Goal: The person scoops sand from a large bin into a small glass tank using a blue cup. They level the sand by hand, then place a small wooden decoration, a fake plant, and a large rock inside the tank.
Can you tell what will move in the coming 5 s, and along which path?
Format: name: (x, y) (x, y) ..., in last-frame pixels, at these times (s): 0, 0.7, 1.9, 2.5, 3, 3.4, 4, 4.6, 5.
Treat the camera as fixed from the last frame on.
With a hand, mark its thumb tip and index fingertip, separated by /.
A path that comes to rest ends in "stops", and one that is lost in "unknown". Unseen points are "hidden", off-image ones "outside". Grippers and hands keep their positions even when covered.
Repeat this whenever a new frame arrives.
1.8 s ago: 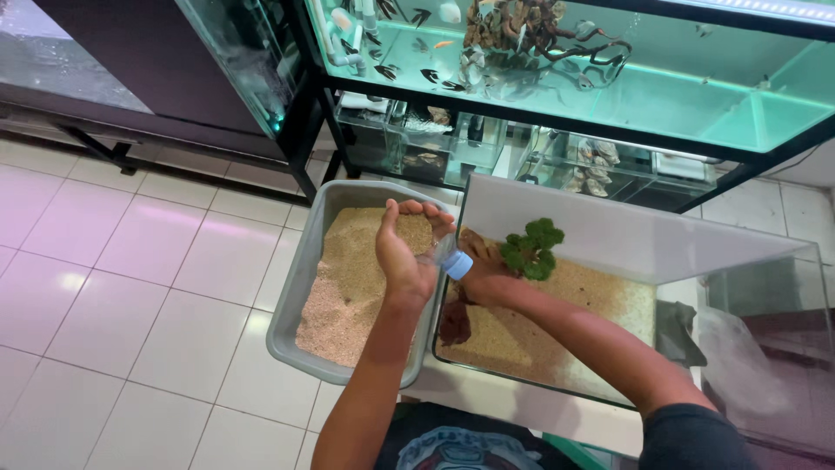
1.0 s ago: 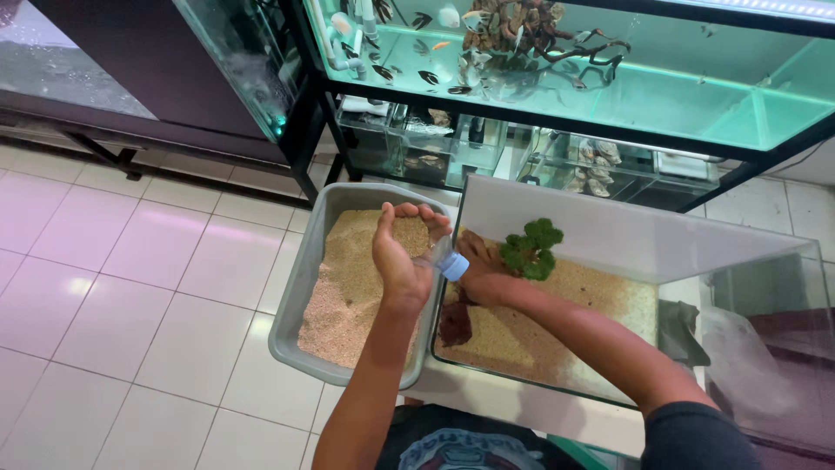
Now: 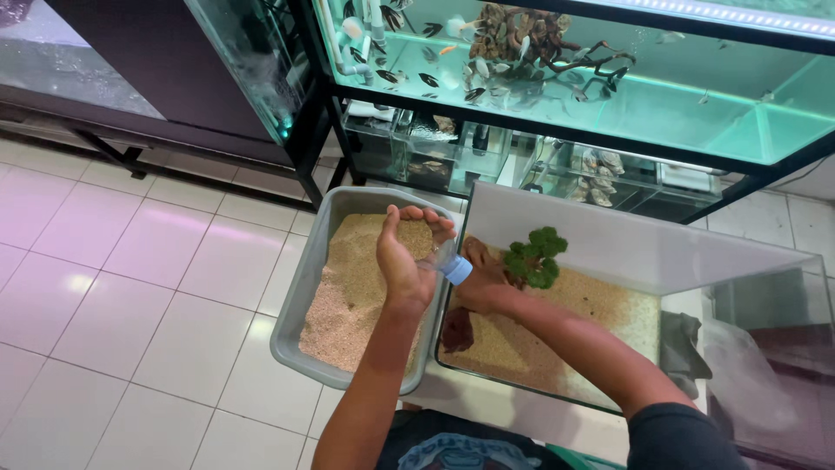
clear cut-bottle scoop with blue cap: (429, 251) (434, 252) (471, 261) (469, 263) (494, 287) (470, 289) (467, 284) (466, 283) (475, 292)
left hand: (389, 207)/(417, 217) (394, 209)/(422, 219) (430, 213)/(457, 225) (421, 215)/(447, 220) (392, 222)/(410, 219) (405, 226)/(425, 232) stops
right hand: (449, 286)/(452, 244) (445, 284)/(449, 250) (505, 281)/(502, 240) (493, 298)/(492, 274) (508, 315)/(514, 299) (474, 314)/(481, 306) (477, 298)/(467, 272) (470, 290)/(468, 275) (492, 295)/(486, 278)

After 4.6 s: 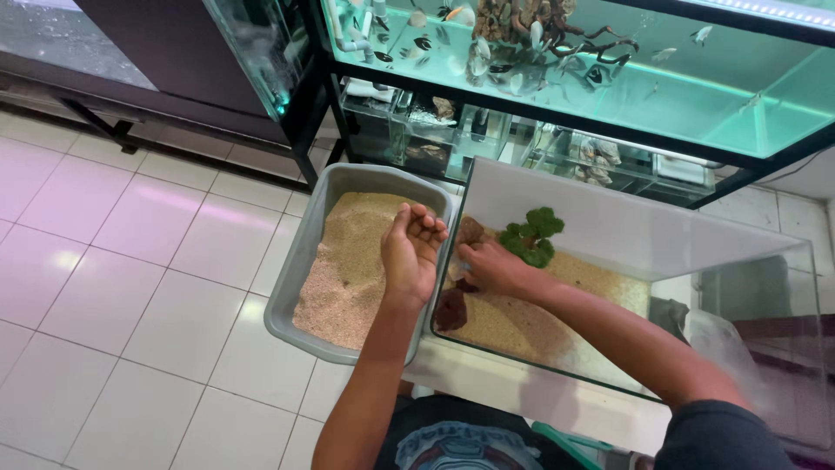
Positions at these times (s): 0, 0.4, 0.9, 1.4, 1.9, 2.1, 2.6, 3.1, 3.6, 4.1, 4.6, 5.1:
clear cut-bottle scoop with blue cap: (461, 264) (470, 271) (507, 268) (342, 266) (365, 285) (350, 309) (345, 320) (328, 299) (349, 265) (440, 248) (462, 239) (442, 236)
left hand: (404, 203)/(423, 209) (401, 204)/(421, 208) (434, 205)/(462, 209) (303, 216)/(326, 216) (328, 313)/(329, 310) (328, 321)/(329, 315) (314, 309)/(321, 276) (280, 256)/(315, 250) (315, 220)/(353, 221) (407, 190)/(436, 207) (423, 190)/(452, 199) (400, 192)/(428, 199)
right hand: (465, 271)/(463, 256) (487, 275)/(481, 258) (534, 295)/(527, 266) (350, 300)/(356, 270) (381, 294)/(372, 279) (363, 327)/(357, 302) (355, 326)/(354, 320) (346, 318)/(345, 293) (357, 289)/(359, 260) (499, 268)/(492, 255) (462, 285)/(451, 270) (461, 310)/(455, 295)

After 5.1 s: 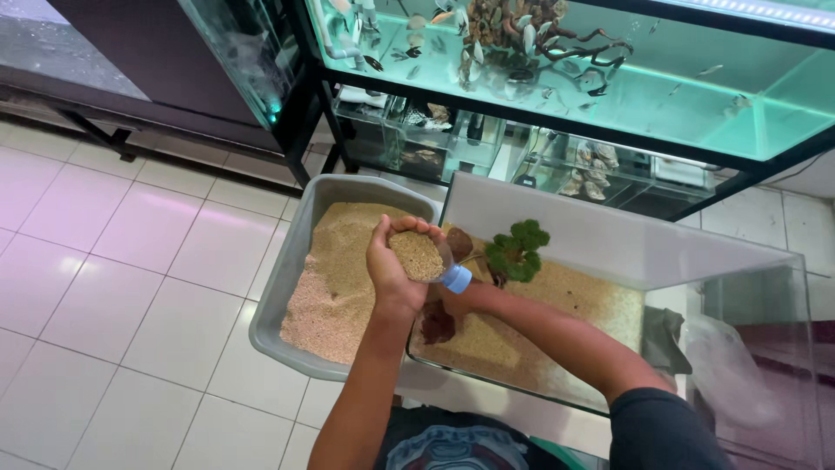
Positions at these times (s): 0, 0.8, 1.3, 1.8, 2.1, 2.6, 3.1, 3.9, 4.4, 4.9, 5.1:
clear cut-bottle scoop with blue cap: (427, 261) (421, 259) (422, 258) (418, 259) (418, 259) (416, 260) (416, 262) (444, 268) (497, 292) (561, 329) (569, 337)
left hand: (383, 217)/(411, 224) (379, 214)/(406, 222) (382, 212)/(409, 220) (378, 213)/(406, 219) (379, 213)/(407, 220) (376, 214)/(405, 222) (376, 215)/(403, 222) (407, 212)/(435, 226) (462, 232)/(495, 252) (531, 291)/(546, 242) (562, 309)/(577, 261)
right hand: (454, 327)/(448, 311) (450, 329)/(432, 285) (446, 321)/(441, 300) (459, 324)/(441, 296) (456, 320)/(450, 303) (445, 327)/(433, 285) (450, 330)/(436, 292) (502, 287)/(491, 278) (514, 328)/(523, 287) (581, 365)/(582, 348) (591, 369)/(593, 356)

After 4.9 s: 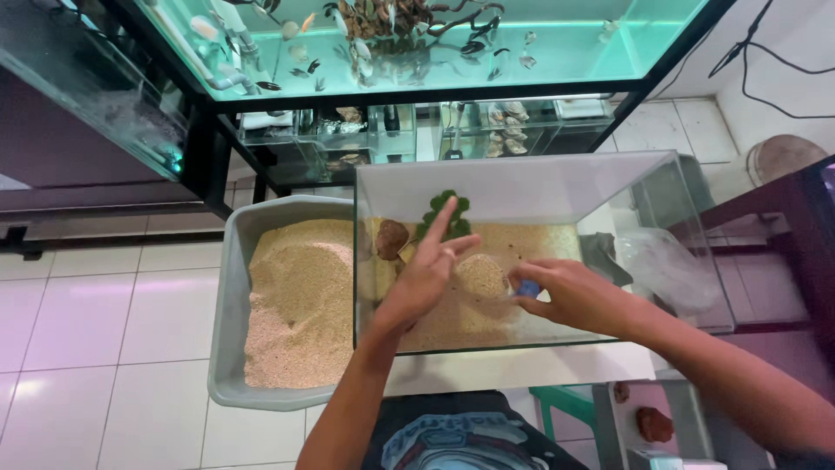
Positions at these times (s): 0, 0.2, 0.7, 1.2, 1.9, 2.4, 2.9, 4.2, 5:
clear cut-bottle scoop with blue cap: (491, 278) (505, 283) (471, 285) (401, 290) (390, 283) hidden hidden hidden (388, 278)
left hand: (449, 252)/(451, 202) (475, 258)/(480, 211) (369, 229)/(386, 214) (335, 247)/(355, 231) (339, 251)/(361, 236) (341, 250)/(363, 237) stops
right hand: (516, 304)/(514, 288) (531, 305)/(528, 293) (499, 302)/(497, 287) (424, 309)/(426, 298) (394, 302)/(402, 287) (383, 300)/(390, 284) (387, 302)/(395, 288) (392, 302)/(402, 293) (393, 296)/(402, 285)

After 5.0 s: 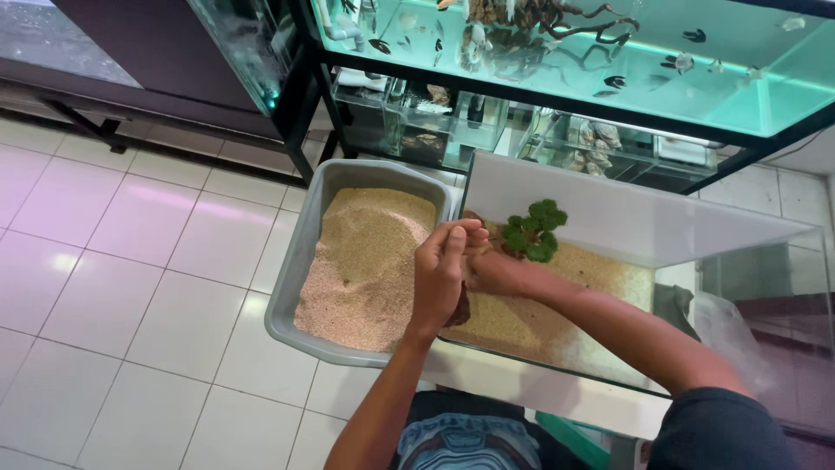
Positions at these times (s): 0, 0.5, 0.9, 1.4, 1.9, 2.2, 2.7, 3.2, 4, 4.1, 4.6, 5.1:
clear cut-bottle scoop with blue cap: (467, 270) (491, 270) (542, 308) (519, 309) (525, 319) stops
right hand: (462, 287)/(471, 280) (496, 296)/(501, 282) (548, 325)/(544, 315) (516, 323)/(508, 310) (445, 308)/(460, 312) (456, 313)/(459, 312) (465, 294)/(460, 296) (458, 291)/(457, 287) (456, 300)/(455, 287) (451, 298)/(449, 283) (457, 298)/(453, 275) (464, 295)/(443, 281)

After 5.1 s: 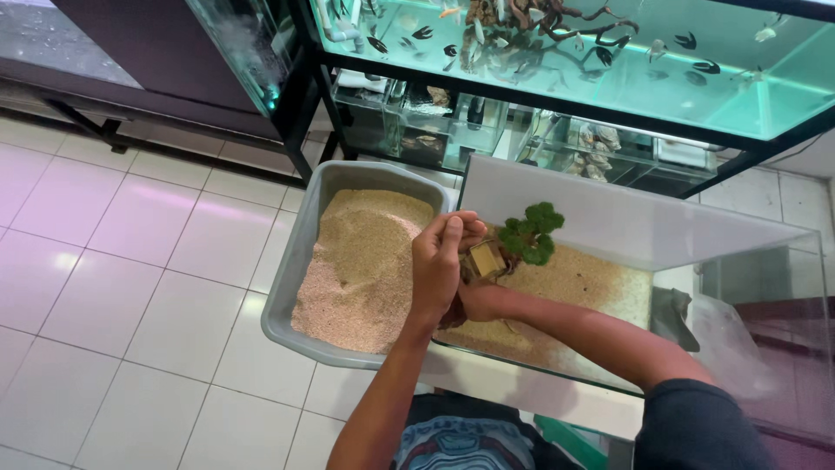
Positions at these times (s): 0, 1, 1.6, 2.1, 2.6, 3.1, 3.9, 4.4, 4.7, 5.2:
clear cut-bottle scoop with blue cap: (514, 326) (514, 326) (514, 326) (514, 326) (514, 326) (514, 326) (514, 326) (547, 319) (540, 319) (572, 317)
left hand: (454, 217)/(474, 214) (453, 218)/(475, 215) (454, 217)/(475, 215) (454, 218)/(476, 215) (454, 217)/(476, 215) (454, 216)/(475, 214) (478, 223)/(490, 218) (486, 226)/(501, 220) (472, 229)/(486, 223) (481, 230)/(492, 225)
right hand: (461, 296)/(441, 282) (451, 297)/(456, 302) (451, 310)/(457, 308) (463, 316)/(462, 312) (458, 306)/(451, 276) (463, 302)/(447, 279) (509, 309)/(514, 308) (553, 337)/(536, 321) (527, 319)/(528, 311) (563, 321)/(558, 315)

